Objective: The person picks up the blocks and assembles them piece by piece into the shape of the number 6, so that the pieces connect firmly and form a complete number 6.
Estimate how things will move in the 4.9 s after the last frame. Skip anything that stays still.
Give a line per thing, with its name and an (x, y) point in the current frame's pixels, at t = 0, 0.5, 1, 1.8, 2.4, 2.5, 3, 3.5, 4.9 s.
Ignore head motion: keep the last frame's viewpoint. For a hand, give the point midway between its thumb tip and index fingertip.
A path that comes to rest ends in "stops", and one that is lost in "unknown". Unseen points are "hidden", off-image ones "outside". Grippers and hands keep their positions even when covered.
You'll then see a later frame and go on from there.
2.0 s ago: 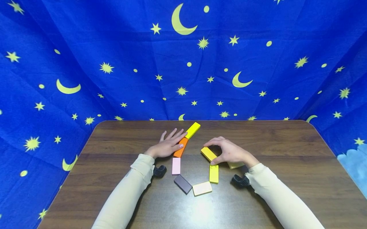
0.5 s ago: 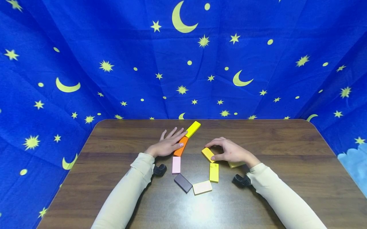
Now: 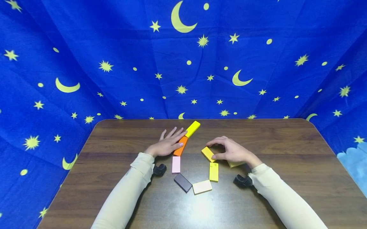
pale yellow block: (236, 163) (236, 163) (236, 163) (236, 163) (237, 161) (237, 161) (237, 160) (237, 160) (214, 148)
right hand: (208, 152) (219, 151) (232, 151) (236, 157) (235, 160) (235, 160) (235, 160) (235, 159) (212, 148)

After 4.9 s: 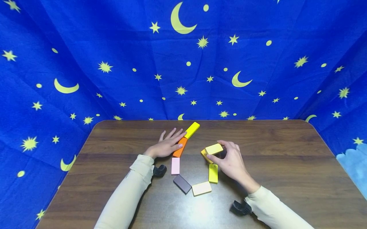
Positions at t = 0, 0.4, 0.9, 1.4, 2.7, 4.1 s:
pale yellow block: (214, 149) (208, 147) (200, 147) (195, 148) (192, 149) (191, 151)
right hand: (212, 149) (205, 147) (197, 147) (193, 148) (189, 150) (193, 150)

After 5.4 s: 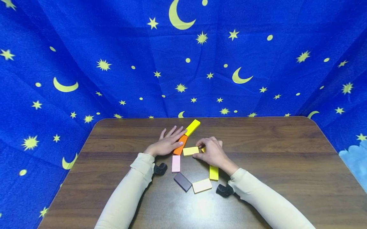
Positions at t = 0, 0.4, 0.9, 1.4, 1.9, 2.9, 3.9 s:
right hand: (193, 152) (192, 153) (191, 153) (202, 148) (206, 152) (203, 153) (203, 152)

